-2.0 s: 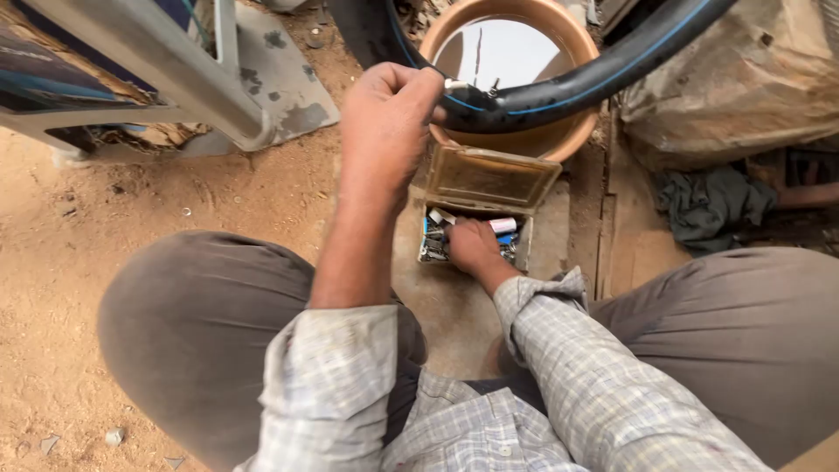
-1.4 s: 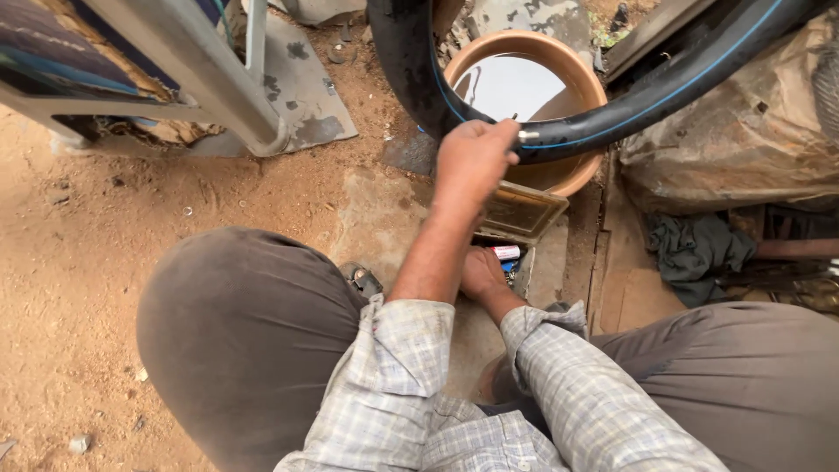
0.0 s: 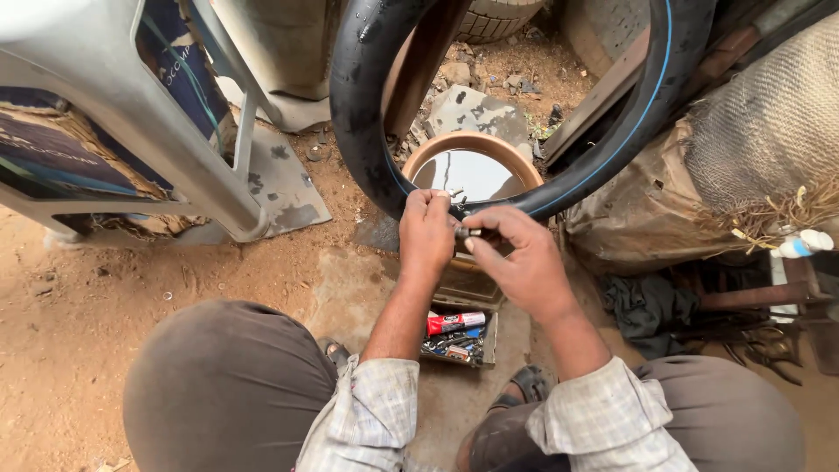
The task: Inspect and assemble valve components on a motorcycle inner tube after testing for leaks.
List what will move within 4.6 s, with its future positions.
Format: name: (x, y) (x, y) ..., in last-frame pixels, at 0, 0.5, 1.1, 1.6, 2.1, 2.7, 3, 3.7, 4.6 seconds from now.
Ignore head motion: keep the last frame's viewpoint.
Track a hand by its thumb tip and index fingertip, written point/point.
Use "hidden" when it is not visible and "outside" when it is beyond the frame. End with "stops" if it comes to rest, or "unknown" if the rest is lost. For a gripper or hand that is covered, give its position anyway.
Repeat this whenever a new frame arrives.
silver metal valve stem: (455, 197) (456, 195) (455, 200) (454, 200) (447, 189) (442, 184) (437, 184) (442, 196) hidden
valve stem with black rubber base: (469, 232) (476, 237) (465, 237) (467, 242) (464, 241) (460, 239) (458, 238) (477, 223) (486, 225)
left hand: (440, 194)/(443, 201) (445, 193)/(443, 196) (443, 197)/(447, 200) (438, 195)/(436, 199) (439, 184)/(431, 176) (432, 185)/(428, 178) (426, 184)/(425, 181) (428, 193)/(440, 188) (480, 203)/(479, 227)
right hand: (473, 242)/(470, 222) (478, 248)/(477, 228) (468, 253)/(467, 224) (464, 249)/(472, 233) (473, 235)/(467, 234) (469, 233)/(464, 233) (464, 250)/(466, 232) (499, 225)/(492, 221) (501, 217)/(490, 222)

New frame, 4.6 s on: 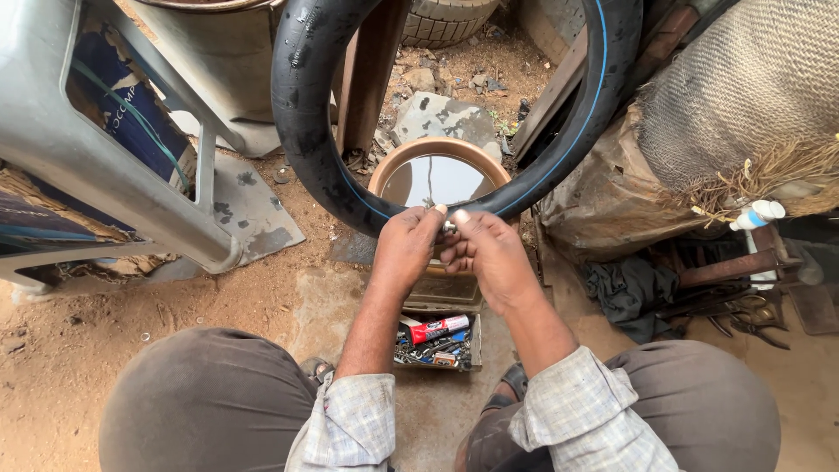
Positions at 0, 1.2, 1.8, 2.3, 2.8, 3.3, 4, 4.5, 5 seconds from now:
silver metal valve stem: hidden (391, 249) (394, 239) (403, 227) (412, 225) (414, 230) (419, 212) (442, 223) (450, 225)
valve stem with black rubber base: (448, 228) (431, 257) hidden hidden hidden hidden (454, 239) hidden hidden
left hand: (438, 208)/(443, 231) (381, 214)/(387, 210) (388, 213)/(401, 212) (391, 206)/(414, 202) (401, 211)/(413, 204) (403, 212)/(412, 211) (397, 205)/(415, 207) (431, 217)/(444, 217) (443, 218)/(445, 221)
right hand: (461, 219)/(451, 225) (446, 253)/(446, 254) (435, 260)/(435, 262) (409, 256)/(410, 242) (450, 226)/(446, 225) (452, 231)/(449, 224) (455, 222)/(445, 218) (460, 217)/(456, 225) (462, 222)/(458, 226)

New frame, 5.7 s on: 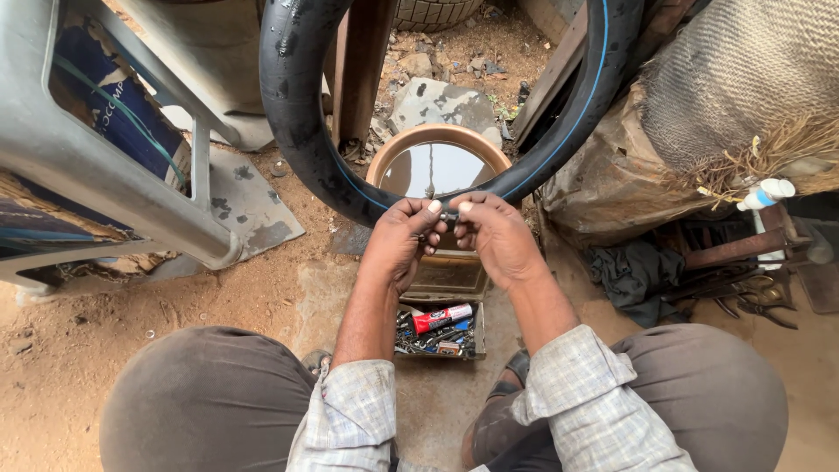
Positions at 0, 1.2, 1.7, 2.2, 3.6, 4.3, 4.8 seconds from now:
right hand: (463, 210)/(454, 207) (463, 214)/(454, 222) (456, 215)/(449, 221) (457, 213)/(452, 215) (453, 226)/(448, 220) stops

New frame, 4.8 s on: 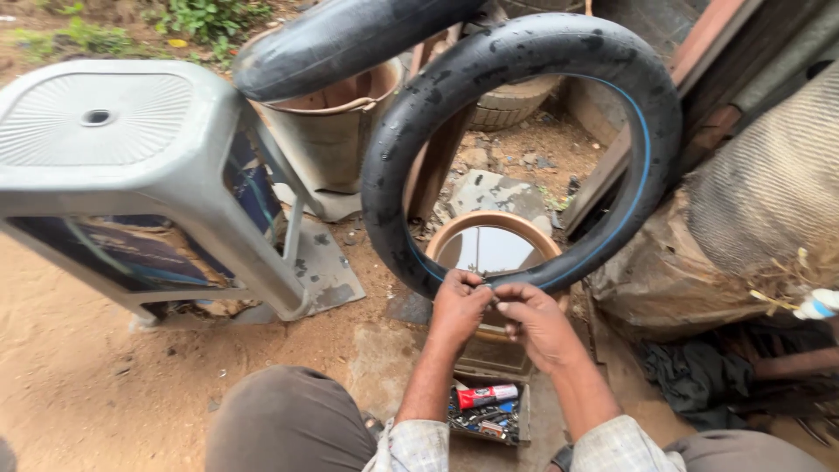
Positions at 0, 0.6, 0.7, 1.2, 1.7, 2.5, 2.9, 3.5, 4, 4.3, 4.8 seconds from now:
left hand: (490, 288)/(479, 280) (497, 284)/(484, 277) (500, 285)/(486, 278) (497, 291)/(486, 282) (487, 291)/(477, 283) (485, 294)/(476, 284) (485, 293)/(476, 284) (485, 294)/(477, 286) (483, 287)/(482, 292) (492, 290)/(489, 292) (480, 274)/(481, 293)
right hand: (501, 302)/(496, 296) (511, 295)/(506, 287) (514, 288)/(509, 297) (506, 301)/(502, 296) (503, 298)/(499, 295) (508, 293)/(499, 305) (504, 294)/(494, 305) (497, 307)/(495, 301) (495, 312)/(493, 298) (501, 303)/(500, 292) (523, 286)/(516, 284)

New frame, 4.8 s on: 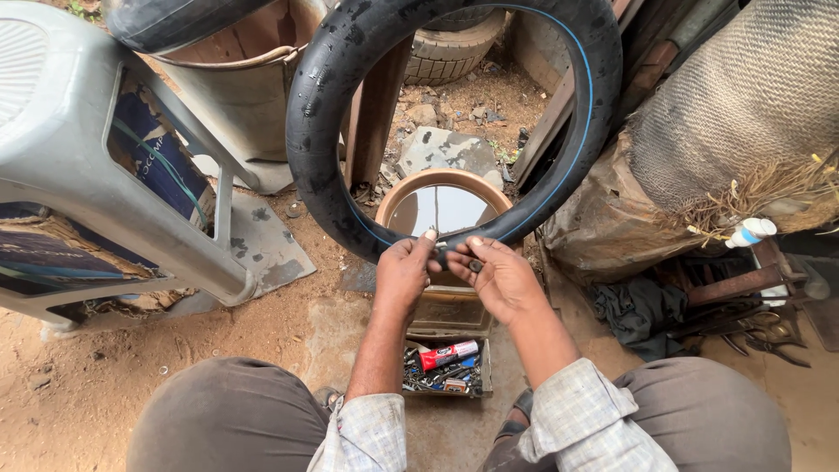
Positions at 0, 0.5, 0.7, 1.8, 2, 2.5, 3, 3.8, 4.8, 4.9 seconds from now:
silver metal valve stem: (438, 246) (465, 263) (466, 263) (454, 244) (454, 246) (451, 246) (437, 237) (422, 236) (409, 237) (412, 237)
valve stem with black rubber base: (475, 266) (477, 245) (476, 243) (463, 241) (465, 243) (464, 249) hidden hidden hidden hidden
left hand: (431, 234)/(434, 254) (461, 264)/(462, 257) (459, 264)/(457, 258) (444, 246)/(453, 236) (446, 247)/(455, 238) (437, 241)/(449, 246) (425, 235)/(445, 237) (412, 236)/(417, 236) (398, 237)/(405, 236) (401, 237)/(408, 237)
right hand: (475, 242)/(468, 240) (486, 238)/(473, 237) (486, 237)/(472, 238) (466, 247)/(463, 232) (458, 253)/(455, 238) (453, 256)/(451, 238) (489, 238)/(479, 221) (452, 329)/(456, 336) (402, 383)/(405, 381) (390, 370)/(398, 377)

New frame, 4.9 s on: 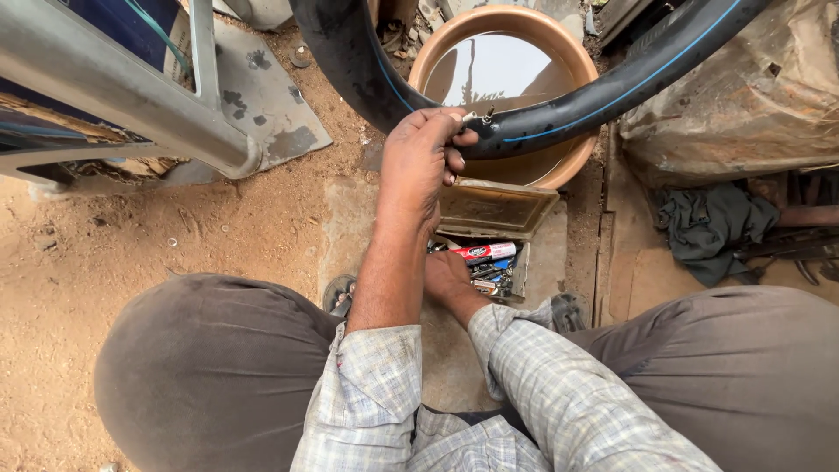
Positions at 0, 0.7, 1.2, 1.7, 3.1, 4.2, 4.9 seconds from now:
silver metal valve stem: (468, 118) (467, 117) (475, 113) (502, 119) (504, 131) (506, 127) (493, 117)
small metal valve washer: hidden hidden (450, 243) (523, 118) (513, 123) (515, 129) (491, 117)
left hand: (453, 117)/(461, 116) (451, 117)/(460, 114) (458, 108)/(466, 114) (480, 120)/(500, 116) (492, 118)/(510, 114) (497, 116)/(508, 118) (479, 111)/(487, 110)
right hand: (415, 266)/(423, 273) (422, 265)/(434, 264) (456, 239)/(454, 237) (537, 121)/(528, 107) (521, 134)/(513, 128) (528, 132)/(520, 120) (568, 112)/(547, 97)

